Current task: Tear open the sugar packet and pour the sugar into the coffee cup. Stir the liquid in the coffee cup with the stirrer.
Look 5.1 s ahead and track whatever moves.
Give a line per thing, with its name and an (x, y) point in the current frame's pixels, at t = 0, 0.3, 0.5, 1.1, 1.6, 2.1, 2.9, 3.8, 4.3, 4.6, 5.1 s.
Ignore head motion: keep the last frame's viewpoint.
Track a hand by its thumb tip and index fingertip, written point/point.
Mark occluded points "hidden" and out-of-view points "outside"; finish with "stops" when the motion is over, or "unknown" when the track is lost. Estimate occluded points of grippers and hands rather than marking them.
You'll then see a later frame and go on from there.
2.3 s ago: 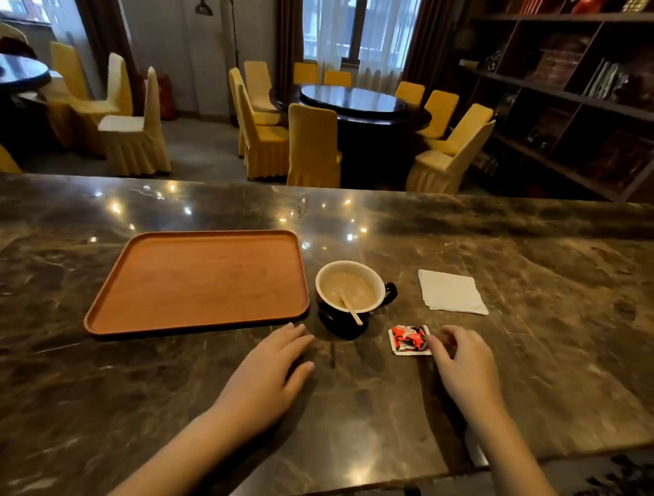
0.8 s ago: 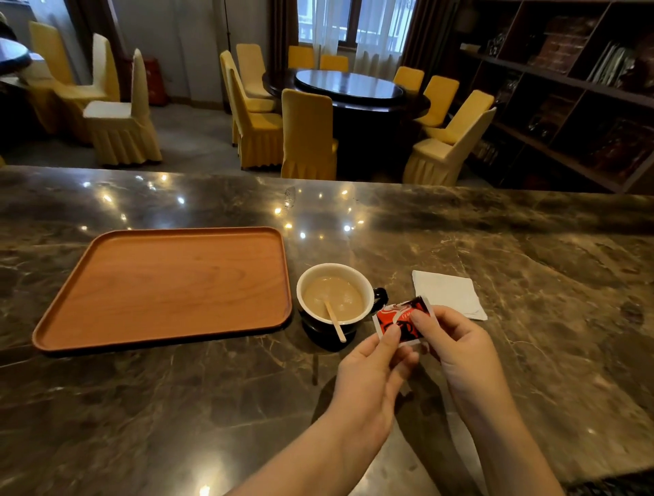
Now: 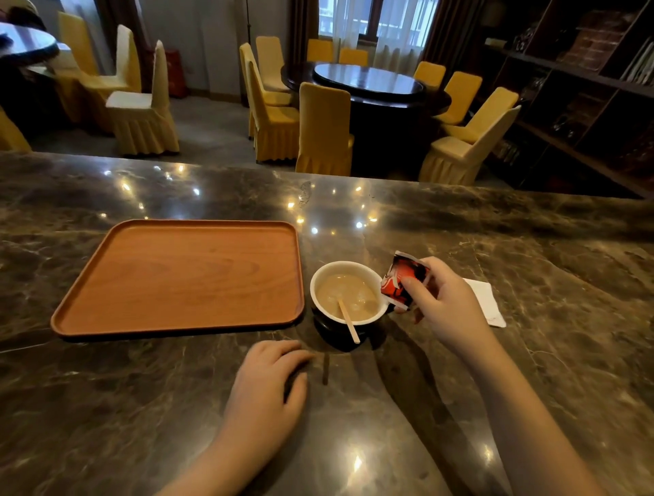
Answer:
red and black sugar packet: (404, 280) (401, 276) (396, 272) (390, 268) (392, 271) (392, 269) (404, 266) (412, 278) (444, 313) (434, 346) (426, 348)
right hand: (403, 272)/(401, 266) (389, 280)/(397, 265) (388, 276)/(391, 261) (386, 273)/(385, 266) (389, 275)/(387, 267) (387, 273)/(385, 264) (397, 271)/(397, 259) (418, 271)/(416, 263) (454, 313)/(450, 302) (438, 344)/(434, 337) (428, 343)/(425, 335)

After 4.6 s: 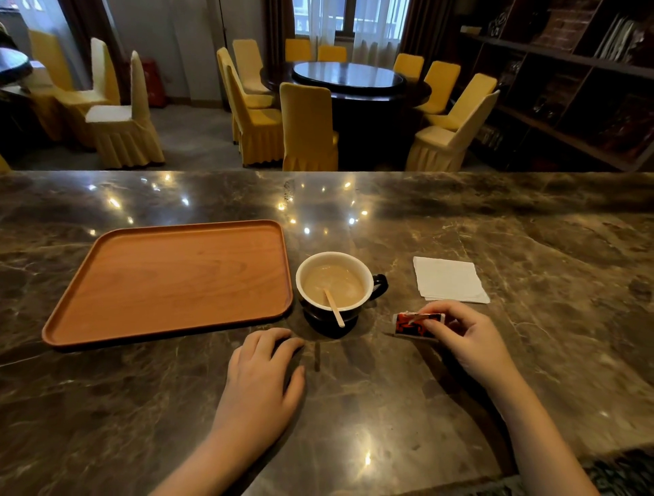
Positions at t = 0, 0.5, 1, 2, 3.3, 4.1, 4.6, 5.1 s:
red and black sugar packet: (419, 325) (412, 328) (409, 329) stops
wooden stirrer: (334, 307) (334, 307) (334, 307) (360, 288) (362, 269) (356, 267) (350, 283) (369, 260)
left hand: (301, 368)/(303, 341) (302, 367)/(304, 339) (301, 369)/(302, 341) (323, 384)/(310, 326) stops
right hand: (423, 323)/(418, 317) (415, 324)/(412, 317) (412, 326)/(411, 310) (366, 285)/(355, 285) (386, 251)/(368, 258) (379, 248)/(362, 257) (363, 266)/(350, 273) (390, 246)/(378, 253)

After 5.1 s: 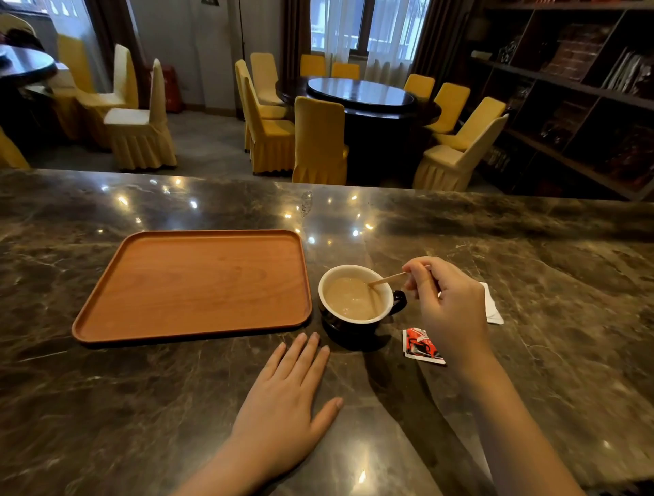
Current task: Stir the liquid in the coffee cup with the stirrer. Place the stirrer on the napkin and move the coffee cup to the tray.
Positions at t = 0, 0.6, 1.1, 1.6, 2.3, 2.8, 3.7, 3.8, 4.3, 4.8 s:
wooden stirrer: (395, 276) (394, 278) (477, 263) (473, 311) (462, 310) (464, 327) stops
black coffee cup with white interior: (356, 304) (356, 304) (356, 304) (356, 304) (356, 304) (356, 304) (309, 269) (290, 262) (210, 258) (196, 259)
left hand: (346, 396)/(330, 335) (346, 395)/(330, 336) (346, 396)/(332, 334) (346, 398)/(331, 336) (344, 396)/(329, 334) (345, 395)/(330, 335) (247, 449)/(228, 368) (236, 448)/(216, 368) (236, 443)/(223, 397) (235, 442)/(223, 400)
right hand: (415, 264)/(403, 270) (415, 266)/(403, 272) (526, 265)/(504, 259) (484, 326)/(481, 311) (461, 324)/(459, 309) (394, 295)/(386, 298) (349, 270)/(348, 282) (329, 262)/(329, 274) (247, 254)/(254, 267) (234, 253)/(239, 266)

